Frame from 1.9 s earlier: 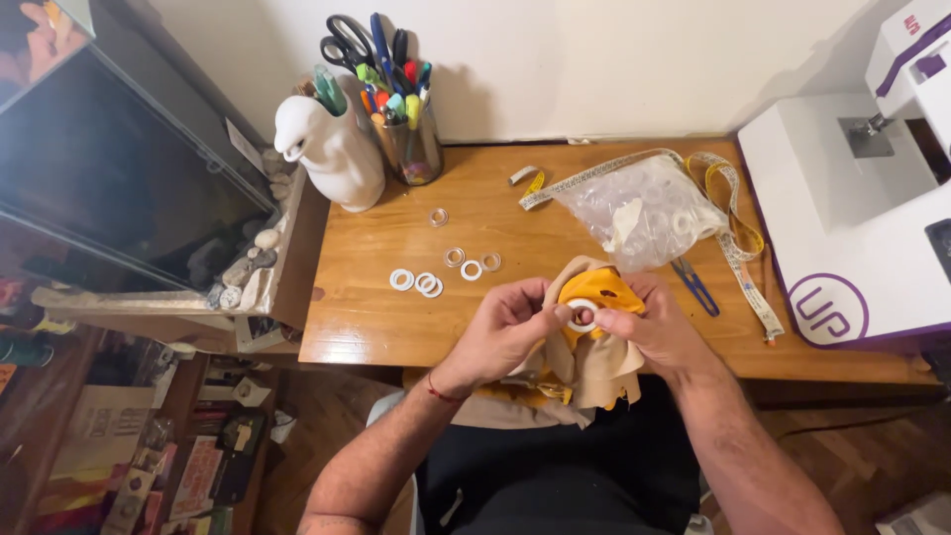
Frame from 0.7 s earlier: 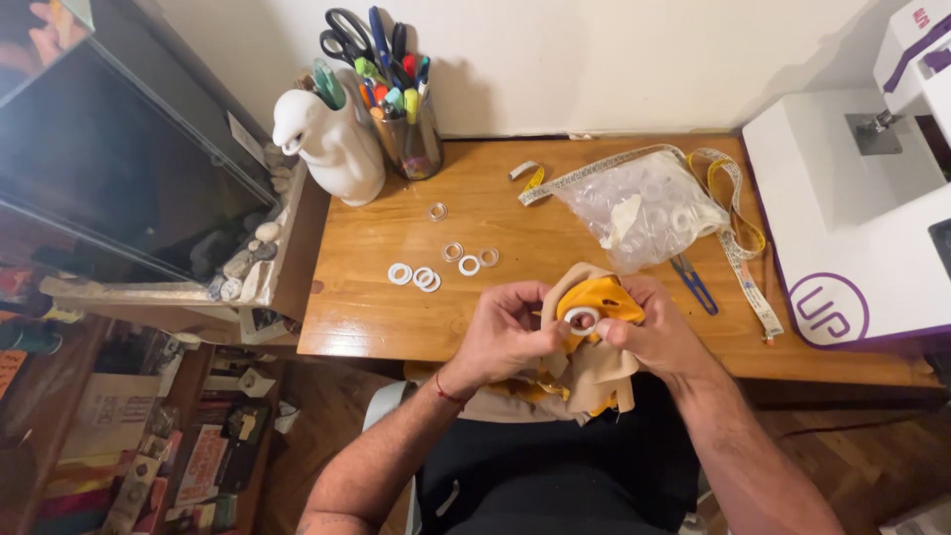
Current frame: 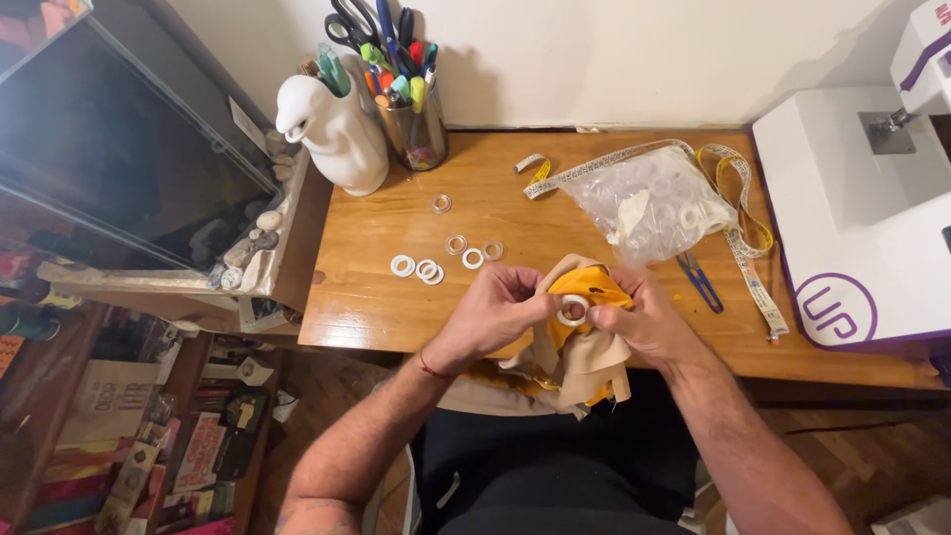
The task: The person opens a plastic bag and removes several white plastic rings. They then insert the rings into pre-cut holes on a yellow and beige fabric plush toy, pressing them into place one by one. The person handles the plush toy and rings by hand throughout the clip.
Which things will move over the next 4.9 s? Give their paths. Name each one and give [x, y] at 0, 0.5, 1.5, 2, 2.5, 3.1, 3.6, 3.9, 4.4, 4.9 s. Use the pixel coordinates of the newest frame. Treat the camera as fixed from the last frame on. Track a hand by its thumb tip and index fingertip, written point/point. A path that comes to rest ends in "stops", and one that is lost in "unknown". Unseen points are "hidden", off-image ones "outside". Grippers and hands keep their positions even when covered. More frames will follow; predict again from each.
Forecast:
yellow and beige fabric piece: [580, 339] [580, 346] [574, 359] [548, 434] outside outside outside outside outside outside
white plastic ring: [572, 309] [572, 322] [575, 329] [545, 397] outside outside outside outside outside outside
left hand: [558, 305]/[551, 314] [574, 322]/[569, 320] [567, 335]/[560, 325] [535, 411]/[522, 419] outside outside outside outside outside outside
right hand: [574, 315]/[578, 298] [578, 325]/[568, 308] [580, 343]/[569, 320] [545, 421]/[552, 391] outside/[543, 507] outside outside outside outside outside

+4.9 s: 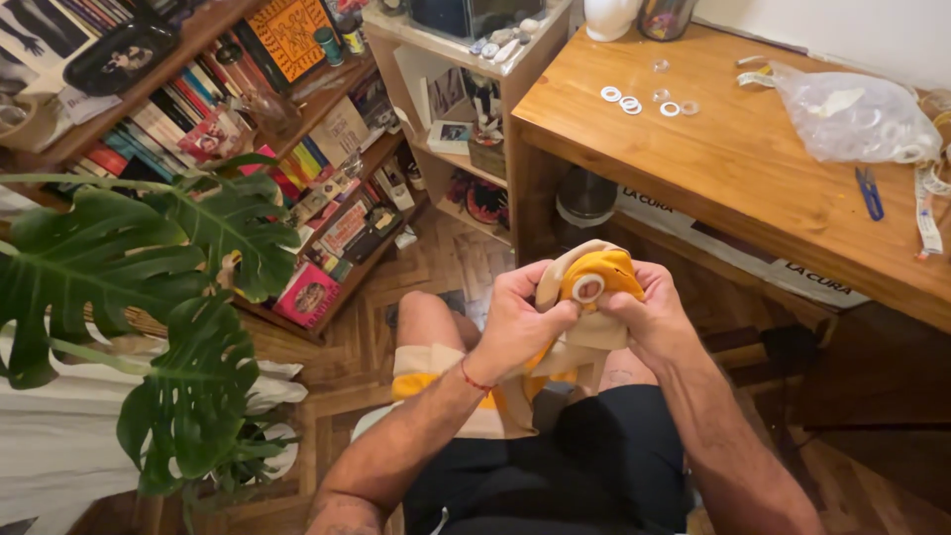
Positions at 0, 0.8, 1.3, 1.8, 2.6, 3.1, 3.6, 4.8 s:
yellow and beige fabric piece: [580, 324] [577, 326] [579, 332] [573, 343] [573, 339] [610, 300] [702, 228] [804, 153]
white plastic ring: [588, 288] [584, 289] [588, 296] [572, 295] [569, 294] [616, 255] [722, 197] [825, 114]
left hand: [580, 301]/[577, 290] [580, 297]/[572, 291] [578, 306]/[572, 301] [563, 308]/[549, 313] [565, 303]/[552, 308] [615, 259]/[600, 264] [719, 185]/[699, 189] [837, 94]/[823, 89]
right hand: [588, 297]/[591, 283] [585, 295]/[585, 282] [596, 303]/[591, 292] [576, 304]/[575, 290] [573, 302]/[574, 289] [617, 259]/[615, 261] [714, 210]/[717, 216] [827, 136]/[820, 139]

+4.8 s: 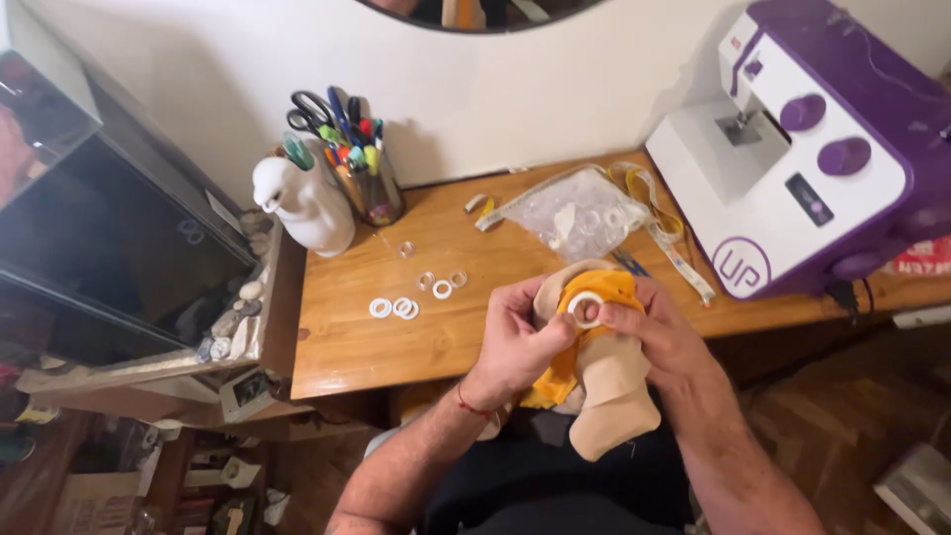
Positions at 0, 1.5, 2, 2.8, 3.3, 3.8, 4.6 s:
yellow and beige fabric piece: [597, 357] [569, 347] [571, 346] [567, 349] stops
white plastic ring: [585, 309] [558, 313] [559, 314] [551, 311] [552, 318] [552, 320] [544, 312]
left hand: [588, 314]/[573, 315] [564, 319]/[549, 316] [556, 325]/[543, 323] [557, 316]/[541, 314] [551, 326]/[535, 326] [551, 329]/[530, 333] [547, 320]/[528, 325]
right hand: [596, 310]/[591, 307] [560, 326]/[564, 311] [558, 330]/[566, 317] [561, 323]/[560, 310] [557, 331]/[560, 314] [553, 335]/[556, 317] [548, 324]/[548, 308]

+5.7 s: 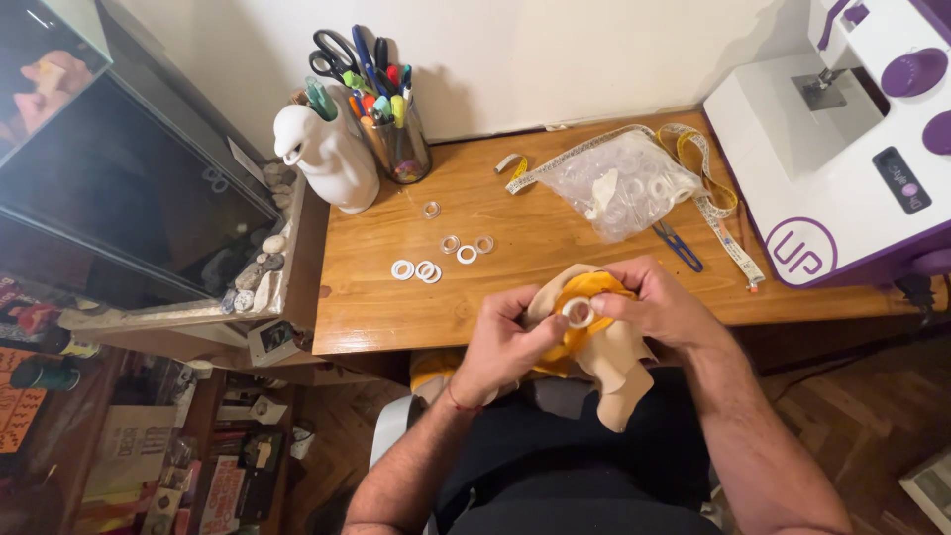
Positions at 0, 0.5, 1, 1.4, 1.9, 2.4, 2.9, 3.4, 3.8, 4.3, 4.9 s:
yellow and beige fabric piece: [594, 334] [588, 330] [574, 317] [607, 299] [580, 343] [580, 320] [580, 292] [567, 284] [572, 279] [564, 286] [555, 303]
white plastic ring: [578, 312] [551, 346] [529, 328] [546, 340] [568, 362] [574, 349] [582, 357] [570, 331] [564, 321] [559, 322] [550, 311]
left hand: [570, 320]/[554, 333] [550, 296]/[542, 321] [522, 267]/[528, 293] [572, 317]/[557, 324] [562, 300]/[564, 294] [569, 340]/[542, 293] [591, 368]/[567, 358] [591, 332]/[567, 332] [579, 337]/[560, 330] [576, 333]/[549, 335] [415, 278]/[410, 264]
right hand: [578, 305]/[582, 310] [618, 264]/[611, 255] [625, 290]/[618, 277] [652, 246]/[625, 223] [639, 302]/[554, 302] [622, 270]/[597, 266] [619, 250]/[599, 246] [611, 228]/[594, 245] [612, 226]/[575, 230] [574, 264]/[575, 235] [587, 259]/[582, 249]

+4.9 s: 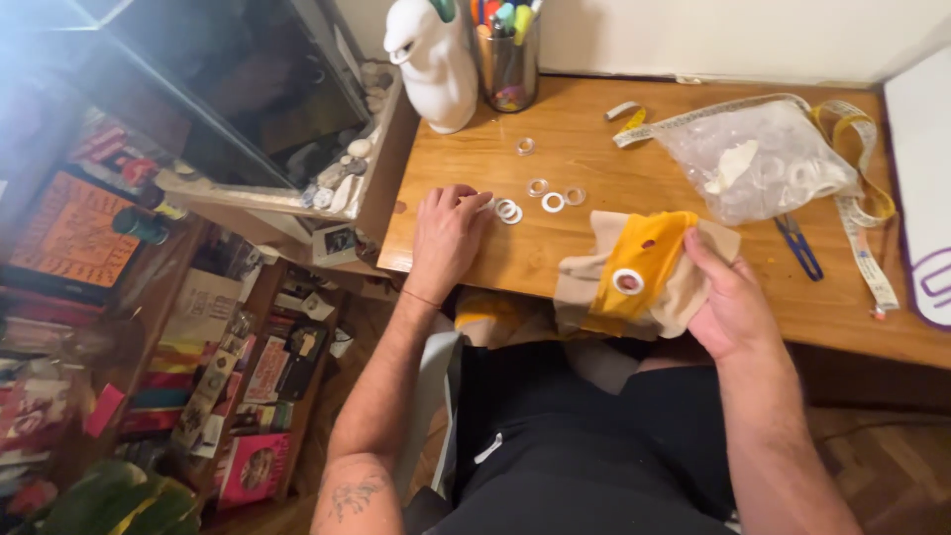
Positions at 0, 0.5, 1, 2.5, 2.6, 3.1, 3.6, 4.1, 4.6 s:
white plastic ring: [627, 281] [628, 288] [635, 292] hidden hidden [639, 302] [638, 307] [645, 312] [625, 305]
clear plastic ring: [536, 187] [536, 187] [535, 187] hidden hidden [637, 275] [631, 275] [640, 286] [630, 280]
left hand: [490, 212]/[488, 197] [508, 209]/[504, 191] [537, 195]/[527, 179] [587, 269]/[614, 261] [614, 295]/[613, 260] [615, 264]/[615, 249] [601, 263]/[595, 235] [614, 274]/[610, 245] [599, 268]/[590, 241]
right hand: [687, 235]/[684, 223] [688, 233]/[679, 224] [695, 233]/[686, 217] [647, 213]/[662, 223] [642, 215]/[659, 218] [647, 223]/[666, 223] [642, 225]/[661, 225] [654, 223]/[681, 256] [651, 240]/[669, 249]

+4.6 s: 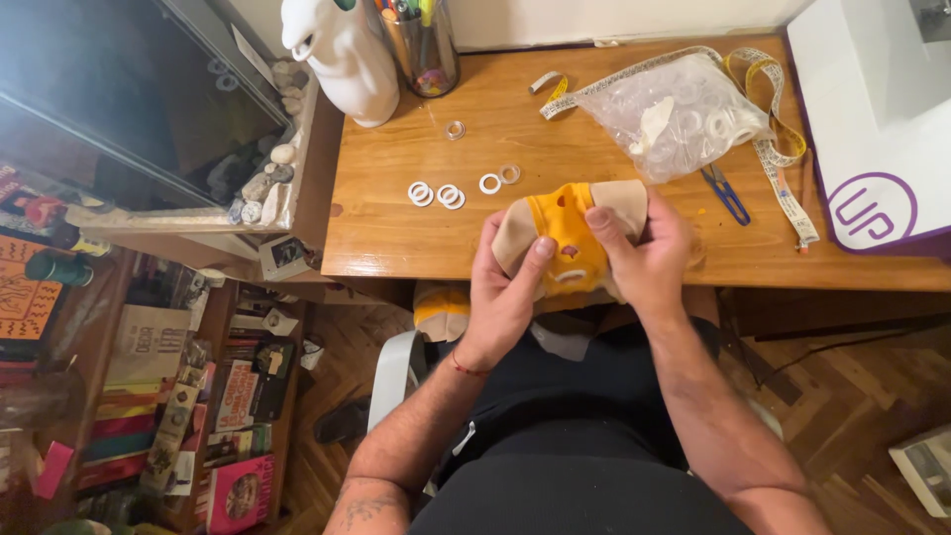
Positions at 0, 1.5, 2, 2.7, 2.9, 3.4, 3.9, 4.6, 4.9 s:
yellow and beige fabric piece: [568, 241] [564, 228] [563, 238] [564, 247] [560, 245] [562, 252] [560, 250] [553, 254] [555, 259]
white plastic ring: [571, 275] [567, 263] [564, 262] [563, 266] [555, 272] [562, 286] [563, 277] [549, 284] [555, 287]
clear plastic ring: [569, 250] [571, 233] [566, 237] [562, 232] [558, 239] [561, 246] [559, 248] stops
left hand: [541, 242]/[529, 217] [551, 219]/[544, 188] [546, 232]/[537, 201] [535, 234]/[528, 210] [556, 242]/[530, 214] [557, 239]/[528, 219] [563, 247]/[530, 219] [537, 232]/[513, 218] [538, 233]/[512, 223]
right hand: [586, 207]/[605, 214] [598, 172]/[595, 181] [563, 206]/[580, 219] [558, 251]/[569, 229] [548, 263]/[562, 238] [549, 263]/[561, 239] [565, 233]/[575, 227] [569, 238]/[566, 240] [573, 239]/[571, 237]

